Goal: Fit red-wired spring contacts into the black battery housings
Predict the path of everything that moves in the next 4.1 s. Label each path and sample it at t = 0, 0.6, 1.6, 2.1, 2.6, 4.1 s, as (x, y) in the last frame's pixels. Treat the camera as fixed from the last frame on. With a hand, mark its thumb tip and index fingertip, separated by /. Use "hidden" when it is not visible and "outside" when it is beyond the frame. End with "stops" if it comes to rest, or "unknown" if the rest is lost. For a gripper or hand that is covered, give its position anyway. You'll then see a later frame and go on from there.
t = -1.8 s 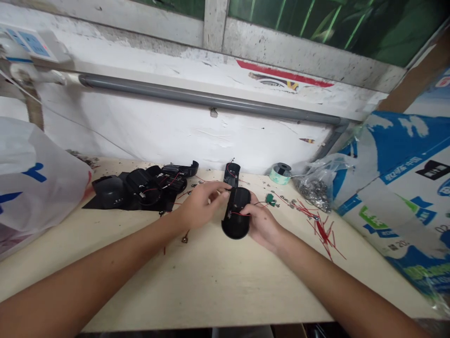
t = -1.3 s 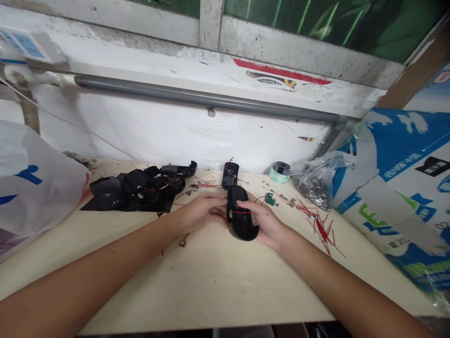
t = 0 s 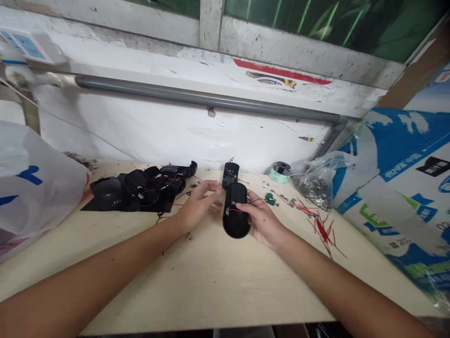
black battery housing: (236, 210) (232, 215) (229, 216) (236, 212) (234, 213) (235, 207)
red-wired spring contact: (243, 207) (237, 213) (234, 212) (239, 209) (236, 211) (238, 205)
left hand: (225, 194)/(225, 188) (228, 206)/(231, 213) (225, 210)/(229, 219) (229, 196)/(229, 197) (232, 208)/(236, 206) (224, 193)/(226, 189)

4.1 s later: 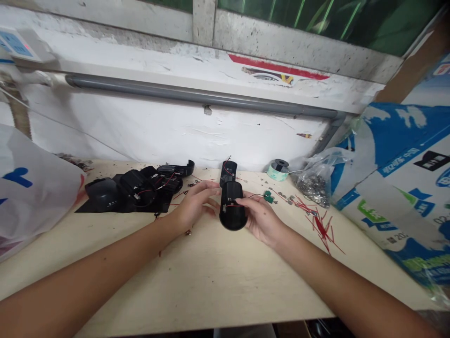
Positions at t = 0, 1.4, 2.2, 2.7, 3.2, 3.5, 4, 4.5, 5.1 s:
black battery housing: (233, 206) (230, 210) (232, 208) (235, 202) (236, 199) (233, 204) (229, 195) (231, 199) (241, 195)
red-wired spring contact: (236, 204) (232, 210) (232, 207) (237, 201) (238, 198) (235, 201) (235, 199) (252, 212) (247, 217)
left hand: (221, 192)/(223, 188) (226, 214)/(229, 216) (226, 217)/(233, 215) (219, 202)/(229, 192) (236, 229)/(231, 184) (235, 235)/(234, 186) (233, 224)/(230, 185) (233, 227)/(234, 187) (236, 224)/(240, 198)
right hand: (235, 200)/(232, 196) (231, 200)/(232, 199) (233, 199)/(232, 199) (237, 194)/(235, 195) (239, 191)/(236, 190) (232, 198)/(228, 187) (265, 179)/(235, 185) (237, 201)/(230, 195) (234, 198)/(237, 191)

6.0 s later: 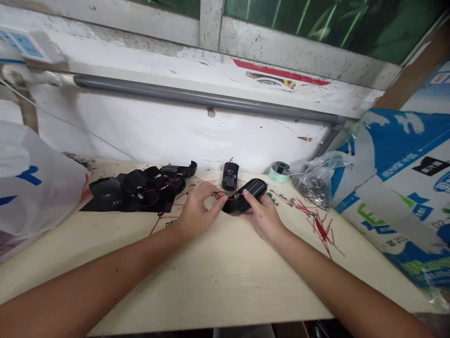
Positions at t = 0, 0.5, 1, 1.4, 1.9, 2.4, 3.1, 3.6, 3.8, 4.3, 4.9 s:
black battery housing: (245, 197) (242, 198) (239, 202) (238, 204) (240, 202) (239, 204) (245, 198) (243, 199) stops
red-wired spring contact: (222, 194) (226, 204) (233, 225) (231, 227) (233, 222) (233, 226) (233, 217) (231, 203) (228, 208) (234, 209) (234, 211)
left hand: (225, 196)/(224, 199) (214, 191)/(224, 183) (225, 199)/(231, 192) (230, 202)/(228, 204) (225, 206)/(236, 193) (220, 209)/(233, 199) (235, 220)/(245, 218) (230, 198)/(237, 195) (230, 195)/(231, 187) (230, 207)/(238, 205) (234, 211)/(234, 216)
right hand: (244, 189)/(244, 190) (242, 193)/(243, 192) (240, 194)/(239, 196) (238, 196)/(238, 200) (239, 194)/(238, 195) (238, 195)/(236, 197) (242, 191)/(244, 197) stops

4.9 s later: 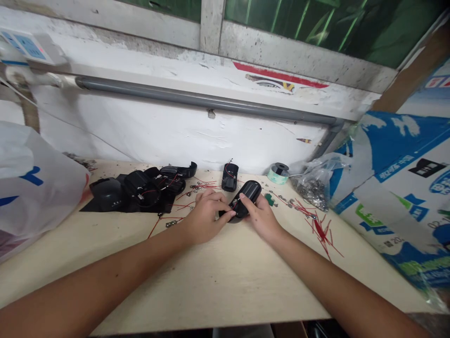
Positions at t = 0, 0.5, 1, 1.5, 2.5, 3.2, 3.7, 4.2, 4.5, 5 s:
black battery housing: (241, 202) (240, 204) (239, 205) (241, 202) (237, 206) (237, 207) (238, 212) stops
red-wired spring contact: (233, 211) (230, 212) (230, 213) (232, 213) (230, 212) (229, 216) (234, 213) (241, 215) stops
left hand: (234, 212)/(233, 217) (229, 206)/(225, 209) (225, 206)/(232, 206) (223, 211)/(236, 203) (228, 206)/(234, 201) (229, 209)/(235, 208) (230, 205)/(235, 204) (233, 207)/(236, 206) (234, 216)/(235, 214) (233, 213)/(237, 213)
right hand: (240, 193)/(242, 198) (237, 195)/(240, 200) (235, 197)/(237, 200) (239, 193)/(241, 198) (235, 197)/(235, 198) (236, 198)/(236, 203) (238, 199)/(237, 201) (240, 200)/(233, 209) (238, 203)/(235, 208) (237, 201)/(229, 211)

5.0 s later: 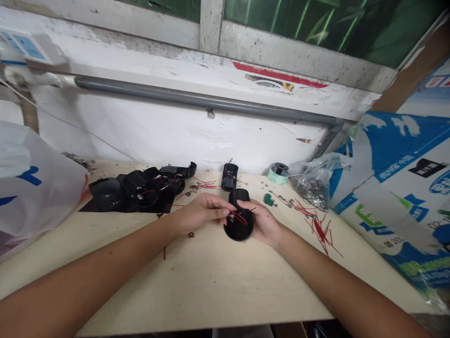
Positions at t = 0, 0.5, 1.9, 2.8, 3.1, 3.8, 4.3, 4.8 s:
black battery housing: (239, 215) (239, 218) (247, 199) (241, 204) stops
red-wired spring contact: (239, 218) (240, 223) (230, 195) hidden hidden hidden hidden hidden
left hand: (232, 214)/(236, 213) (237, 218)/(238, 214) (216, 197)/(221, 193) (227, 212)/(236, 209) (227, 211)/(234, 208) (225, 217)/(233, 214) (225, 218)/(241, 209) (226, 217)/(242, 206)
right hand: (236, 201)/(228, 211) (237, 204)/(232, 209) (248, 190)/(251, 196) (238, 199)/(243, 197) (237, 199)/(242, 199) (237, 198)/(243, 195) stops

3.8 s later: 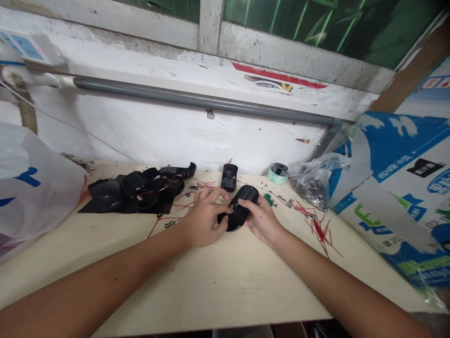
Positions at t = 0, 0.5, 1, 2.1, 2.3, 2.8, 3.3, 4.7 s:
black battery housing: (239, 207) (239, 208) (240, 207) (258, 198) (257, 199) (256, 200) (255, 200) (235, 216)
red-wired spring contact: hidden hidden hidden (192, 231) (192, 231) (192, 231) (215, 203) (222, 198)
left hand: (225, 217)/(233, 214) (225, 219)/(241, 209) (226, 217)/(242, 207) unknown
right hand: (238, 199)/(243, 196) (238, 198)/(243, 197) (239, 197)/(242, 193) (258, 187)/(264, 184) (257, 187)/(263, 185) (255, 189)/(261, 186) (255, 189)/(261, 185) (233, 205)/(237, 193)

